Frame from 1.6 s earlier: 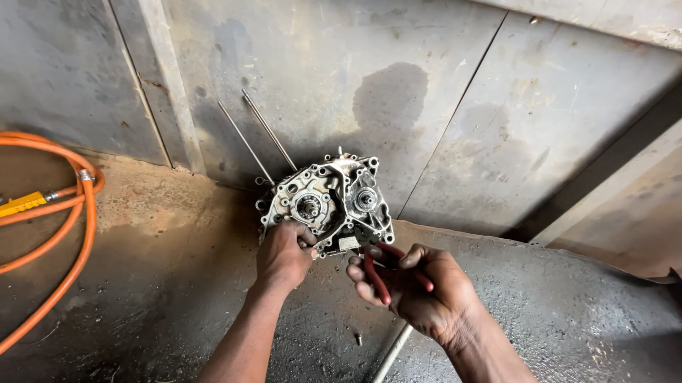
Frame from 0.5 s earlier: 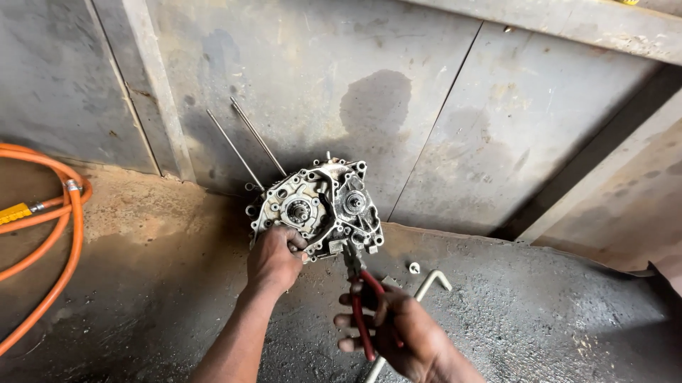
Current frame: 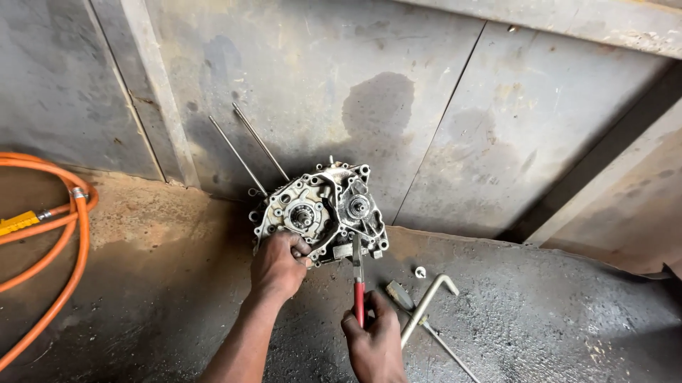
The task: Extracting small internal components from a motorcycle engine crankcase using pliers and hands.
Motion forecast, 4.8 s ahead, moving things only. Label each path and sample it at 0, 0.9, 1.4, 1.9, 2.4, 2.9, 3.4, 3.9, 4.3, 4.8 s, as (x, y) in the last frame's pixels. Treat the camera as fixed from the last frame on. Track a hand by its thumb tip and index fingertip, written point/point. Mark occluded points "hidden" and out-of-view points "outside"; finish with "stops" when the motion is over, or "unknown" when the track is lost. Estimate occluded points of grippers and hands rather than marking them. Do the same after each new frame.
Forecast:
red-handled pliers: (358, 283) (352, 277) (351, 311) (369, 293) (360, 310) stops
left hand: (306, 263)/(309, 256) (306, 263)/(308, 255) (305, 263)/(309, 256) (303, 264)/(310, 258) (305, 261)/(308, 253) (304, 264)/(308, 258) (301, 262)/(305, 257) (304, 262)/(304, 256) (350, 249)/(341, 236) (354, 245)/(353, 234)
right hand: (346, 314)/(352, 315) (338, 304)/(340, 312) (348, 351)/(359, 351) (359, 302)/(375, 309) (335, 347)/(335, 345) (356, 313)/(344, 310) (341, 203)/(350, 215) (329, 198)/(338, 175) (334, 205)/(338, 172) (338, 202)/(339, 176)

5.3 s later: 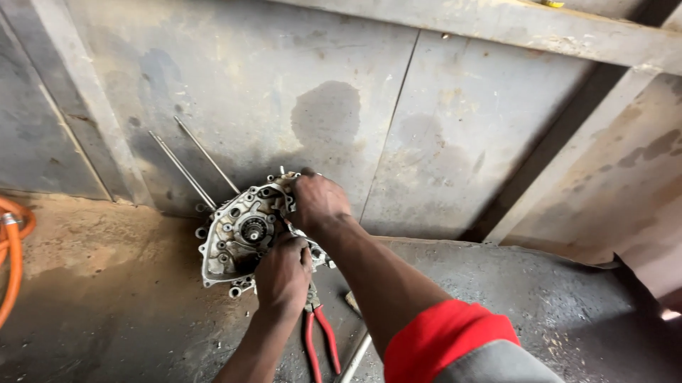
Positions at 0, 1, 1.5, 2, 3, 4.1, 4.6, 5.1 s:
left hand: (306, 249)/(305, 252) (291, 257)/(287, 255) (303, 262)/(306, 259) (308, 272)/(307, 276) (288, 288)/(277, 262) (304, 266)/(302, 256) (309, 256)/(303, 247) (312, 249)/(302, 245)
right hand: (296, 210)/(301, 193) (278, 196)/(279, 203) (296, 214)/(297, 205) (294, 214)/(293, 196) (298, 216)/(281, 186) (299, 208)/(284, 185) (301, 207)/(288, 185) (307, 210)/(284, 185)

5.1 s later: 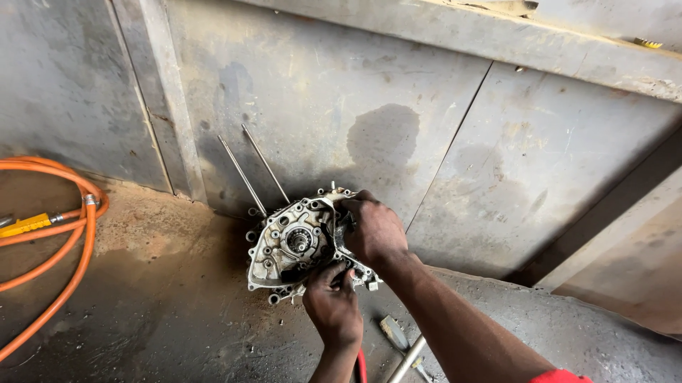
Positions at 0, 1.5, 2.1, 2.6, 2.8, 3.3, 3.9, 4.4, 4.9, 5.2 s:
right hand: (357, 231)/(336, 203) (352, 231)/(337, 201) (350, 232)/(336, 203) (347, 232)/(335, 203) stops

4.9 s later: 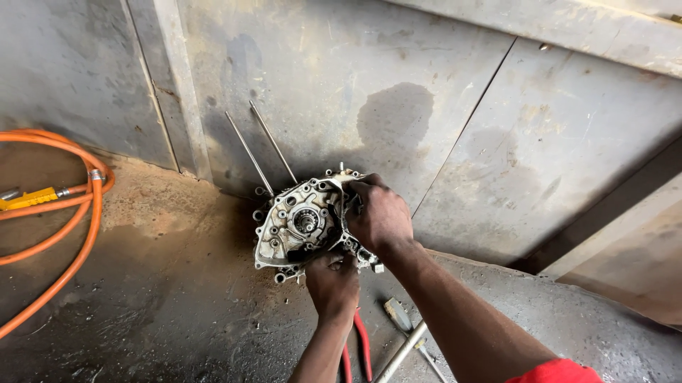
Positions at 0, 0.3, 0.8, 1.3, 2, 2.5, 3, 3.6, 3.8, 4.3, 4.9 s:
left hand: (355, 254)/(353, 255) (357, 253)/(352, 252) (345, 279)/(355, 276) (337, 254)/(337, 262) (334, 255)/(331, 240) (340, 253)/(333, 243) (343, 249)/(333, 244) stops
right hand: (352, 211)/(344, 183) (353, 212)/(343, 184) (354, 208)/(345, 181) (335, 261)/(333, 250) (352, 244)/(352, 239) (353, 246)/(354, 243) (357, 250)/(358, 247) (361, 262)/(365, 250) (358, 254)/(357, 246) (359, 257)/(352, 241) (356, 257)/(356, 244)

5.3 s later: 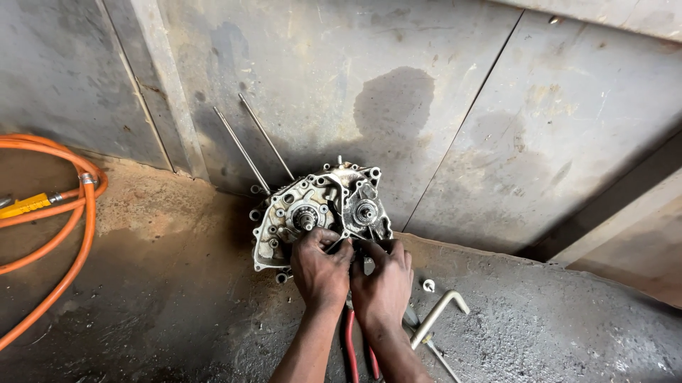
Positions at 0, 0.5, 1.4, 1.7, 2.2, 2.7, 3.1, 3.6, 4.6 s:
left hand: (350, 244)/(338, 244) (346, 247)/(337, 242) (347, 245)/(338, 246) (345, 245)/(338, 245) (340, 253)/(333, 243) (337, 262)/(335, 244) (338, 263)/(334, 244) (336, 282)/(346, 287) (330, 295)/(335, 299)
right hand: (355, 253)/(358, 240) (350, 251)/(354, 235) (349, 294)/(347, 253) (342, 294)/(348, 252) (355, 265)/(362, 252) (352, 259)/(351, 240) (356, 254)/(360, 241) (337, 301)/(340, 299) (334, 313)/(340, 303)

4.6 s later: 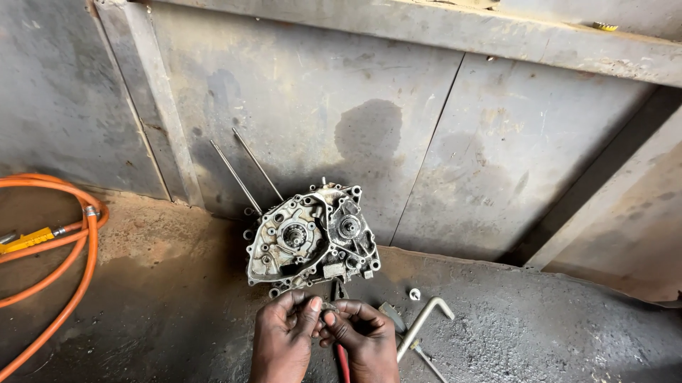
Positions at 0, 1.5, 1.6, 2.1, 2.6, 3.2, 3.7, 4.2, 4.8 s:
small metal component: (326, 306) (339, 288) (338, 291) (345, 293) hidden hidden hidden hidden hidden
left hand: (320, 301)/(324, 305) (333, 278)/(342, 298) (327, 280)/(340, 301) (341, 299)/(346, 293) (329, 272)/(328, 264) (339, 259)/(335, 259) (343, 259)/(332, 259) (339, 256)/(333, 261) (347, 262)/(339, 252)
right hand: (324, 318)/(329, 309) (346, 286)/(338, 311) (346, 289)/(338, 312) (357, 281)/(355, 309) (367, 280)/(372, 256) (361, 280)/(364, 255) (364, 288)/(362, 253) (367, 292)/(360, 257) (362, 290)/(362, 256)

